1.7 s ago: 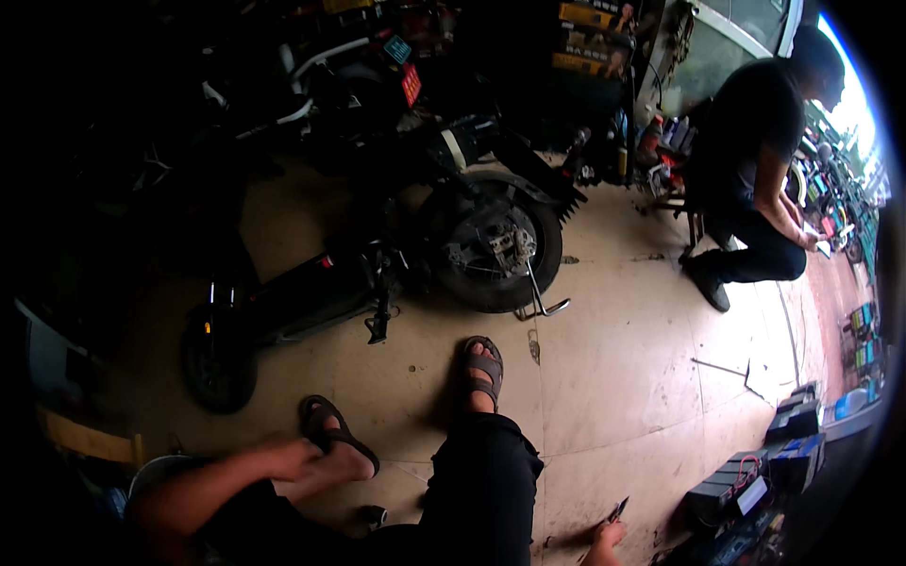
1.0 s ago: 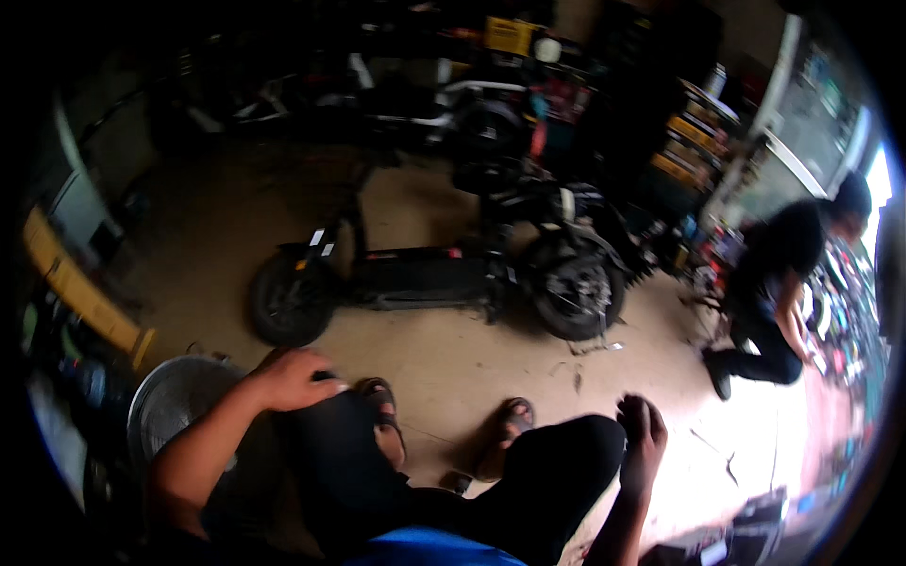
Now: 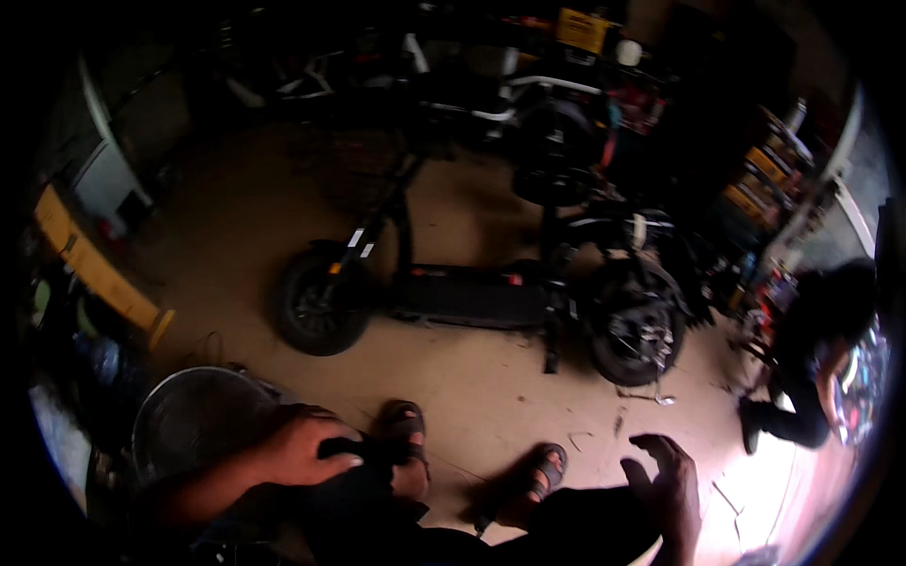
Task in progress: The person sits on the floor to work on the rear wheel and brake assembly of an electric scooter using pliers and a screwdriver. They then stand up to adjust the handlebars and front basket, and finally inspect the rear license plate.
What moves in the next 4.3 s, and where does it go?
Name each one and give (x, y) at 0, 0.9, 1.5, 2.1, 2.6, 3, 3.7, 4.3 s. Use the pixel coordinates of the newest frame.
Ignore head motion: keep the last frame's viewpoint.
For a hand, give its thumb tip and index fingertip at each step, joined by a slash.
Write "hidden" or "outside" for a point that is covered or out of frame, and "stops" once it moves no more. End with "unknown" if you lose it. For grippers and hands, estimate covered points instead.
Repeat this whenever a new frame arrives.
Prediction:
black electric scooter: (481, 290) (481, 290) (481, 290) (481, 290) (499, 272) (491, 302) (465, 338) (469, 316)
left hand: (359, 463)/(357, 441) (363, 441)/(359, 440) (394, 417)/(381, 423) (307, 258)/(309, 276) (430, 68)/(437, 88) (438, 87)/(434, 104) (419, 103)/(424, 106) (418, 104)/(424, 108)
right hand: (629, 464)/(637, 445) (487, 464)/(487, 457) (500, 505)/(495, 499) (643, 525)/(644, 533) (610, 379)/(605, 392) (585, 165)/(584, 181) (602, 308)/(598, 328) (628, 285)/(626, 300)

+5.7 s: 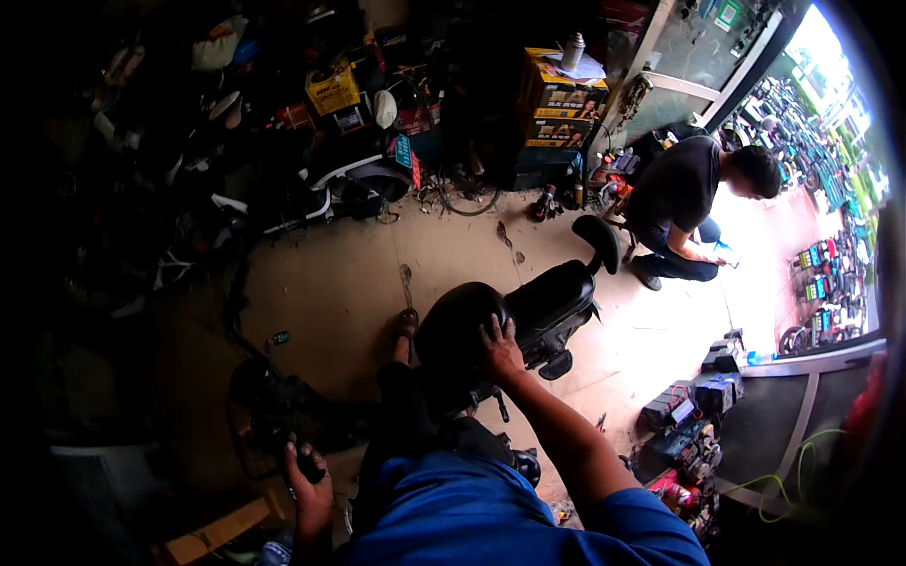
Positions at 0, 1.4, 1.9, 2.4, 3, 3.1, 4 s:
black electric scooter: (432, 379) (419, 387) (419, 388) (421, 387) (434, 396) (436, 398) (441, 403)
left hand: (286, 446)/(290, 438) (297, 469)/(304, 464) (305, 466)/(308, 463) (317, 465)/(320, 459) (352, 513)/(351, 507) (359, 522)/(362, 517) outside
right hand: (483, 355)/(481, 327) (507, 369)/(494, 329) (511, 366)/(493, 328) (515, 369)/(499, 326) (525, 316)/(525, 319) (529, 313)/(526, 322) (544, 338)/(538, 345)

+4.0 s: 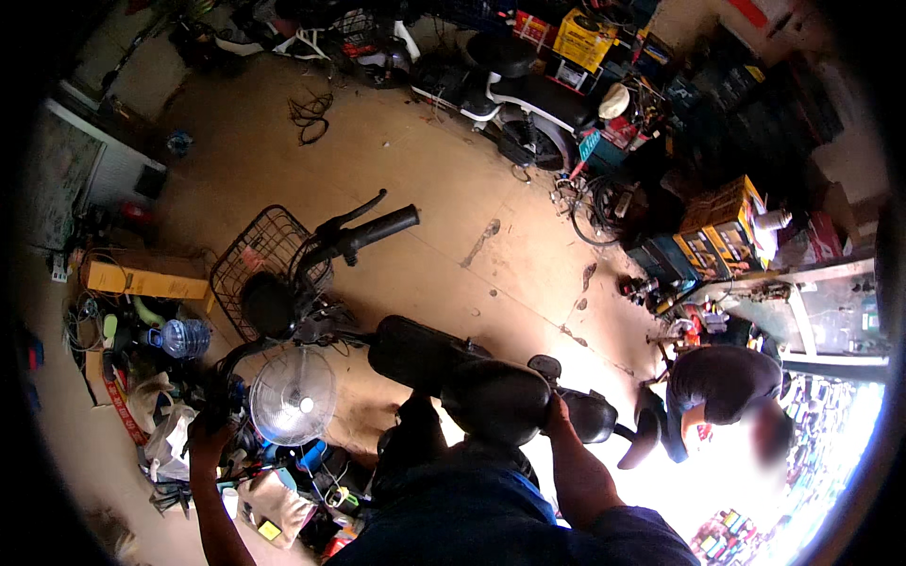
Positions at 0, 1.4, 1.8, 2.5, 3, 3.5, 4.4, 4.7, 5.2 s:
black electric scooter: (432, 361) (432, 314) (442, 314) (457, 313) (441, 301) (436, 280) (464, 290) (469, 289) (472, 276)
left hand: (229, 430)/(217, 414) (277, 436)/(273, 436) (321, 441)/(312, 429) (238, 375)/(229, 371) (204, 313)/(200, 310) (192, 253)/(185, 257) (396, 343)/(396, 357) (427, 344)/(416, 347) (297, 317)/(282, 295)
right hand: (549, 389)/(538, 388) (542, 301)/(537, 306) (572, 301)/(562, 304) (592, 296)/(577, 299) (562, 308)/(566, 303) (548, 280)/(550, 288) (572, 318)/(574, 313) (590, 312)/(589, 312) (534, 385)/(533, 391)

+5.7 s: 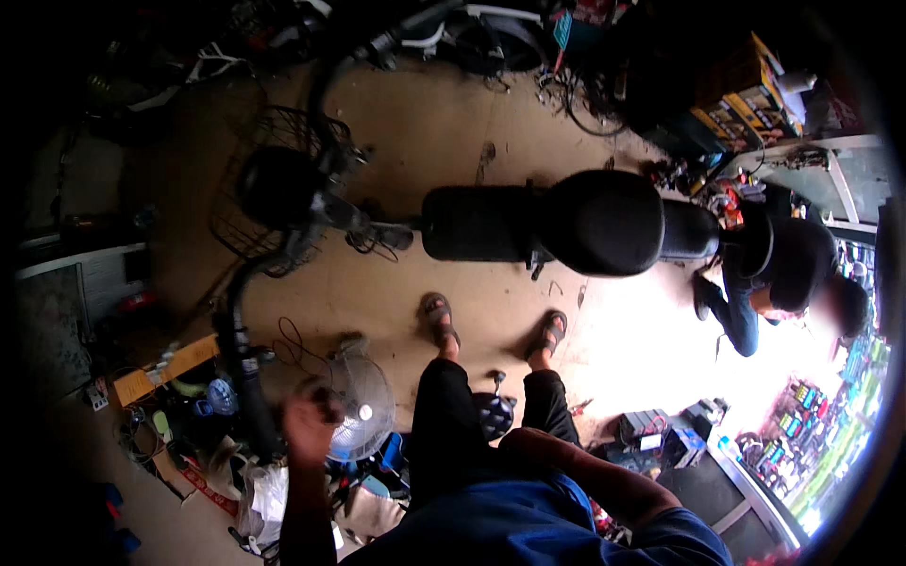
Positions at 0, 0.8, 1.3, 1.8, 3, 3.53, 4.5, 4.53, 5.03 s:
black electric scooter: (488, 224) (488, 224) (488, 224) (488, 224) (438, 308) (473, 237) (465, 281) (467, 278) (476, 262)
black quilted rolling stool: (490, 415) (481, 404) (483, 395) hidden hidden hidden hidden hidden hidden
left hand: (306, 400)/(331, 387) (494, 422)/(496, 415) (491, 346)/(490, 332) (483, 312)/(491, 299) (428, 292)/(425, 284) (420, 355)/(419, 359) (392, 327)/(373, 319) (389, 322)/(370, 314) (356, 317)/(343, 311)
right hand: (506, 454)/(502, 453) (505, 413)/(508, 404) (478, 402)/(480, 395) (474, 333)/(477, 328) (321, 450)/(317, 451) (590, 347)/(594, 316) (507, 403)/(497, 387) (513, 390)/(502, 374) (406, 367)/(399, 372)

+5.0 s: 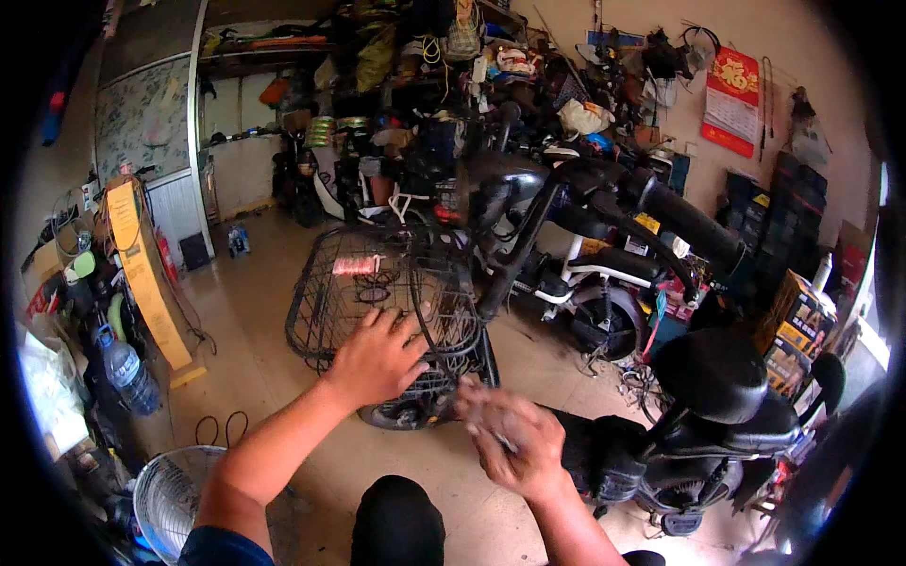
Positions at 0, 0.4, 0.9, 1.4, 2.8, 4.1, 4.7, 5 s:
black electric scooter: (566, 424) (519, 422) (525, 413) (525, 415) (509, 418) (507, 409) stops
black brake cable with metal tip: hidden hidden (566, 210) (572, 205) (543, 313) (541, 240) (520, 231) (528, 235)
left hand: (421, 365)/(425, 336) (428, 377)/(439, 352) (432, 375)/(443, 352) (426, 373)/(439, 348) (404, 350)/(412, 328) (470, 353)/(465, 341) (447, 366)/(441, 352) (448, 381)/(446, 379)
right hand: (477, 418)/(469, 408) (477, 190)/(479, 172) (570, 210)/(567, 202) (563, 185)/(561, 188) (532, 316)/(528, 304) (503, 236)/(490, 234) (475, 229)/(472, 225) (487, 237)/(487, 244)

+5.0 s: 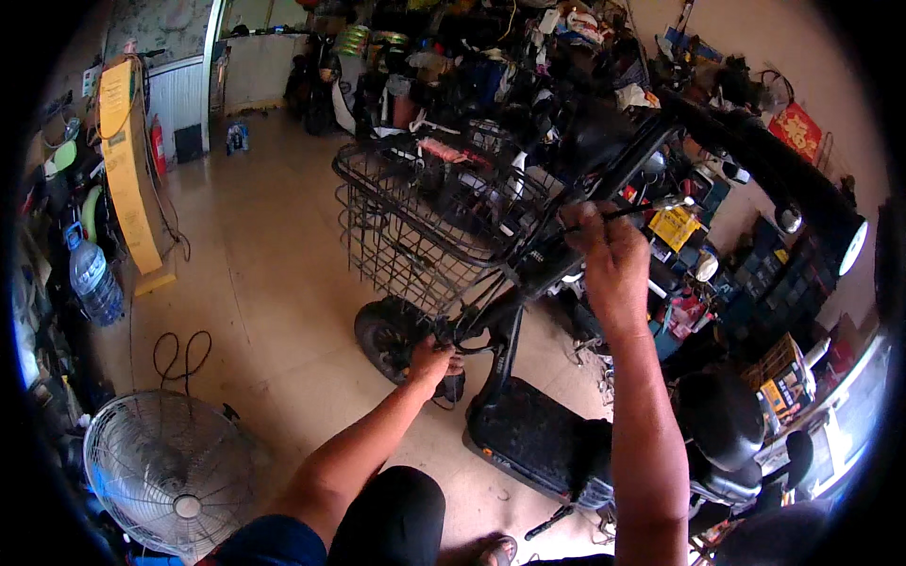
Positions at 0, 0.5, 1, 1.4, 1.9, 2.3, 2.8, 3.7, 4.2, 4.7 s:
black electric scooter: (535, 417) (535, 417) (535, 417) (535, 417) (535, 417) (535, 417) (589, 426) (632, 458) stops
black brake cable with metal tip: (602, 218) (622, 236) (650, 217) (658, 243) (663, 247) (589, 233) (617, 135) (706, 318) (715, 315) (719, 311)
left hand: (452, 348)/(450, 345) (467, 344)/(454, 325) (463, 330)/(464, 322) (449, 314)/(460, 315) (486, 362)/(487, 331) (588, 242)/(607, 185) (639, 154)/(630, 119) (691, 329)/(704, 297) (709, 334)/(733, 295) (701, 313)/(723, 293)
right hand: (585, 214)/(574, 220) (614, 226)/(599, 226) (655, 198)/(635, 193) (699, 235)/(681, 223) (677, 260)/(675, 233) (703, 360)/(710, 291) (815, 281)/(817, 234) (749, 351)/(755, 318) (746, 344)/(758, 319) (761, 328)/(775, 314)

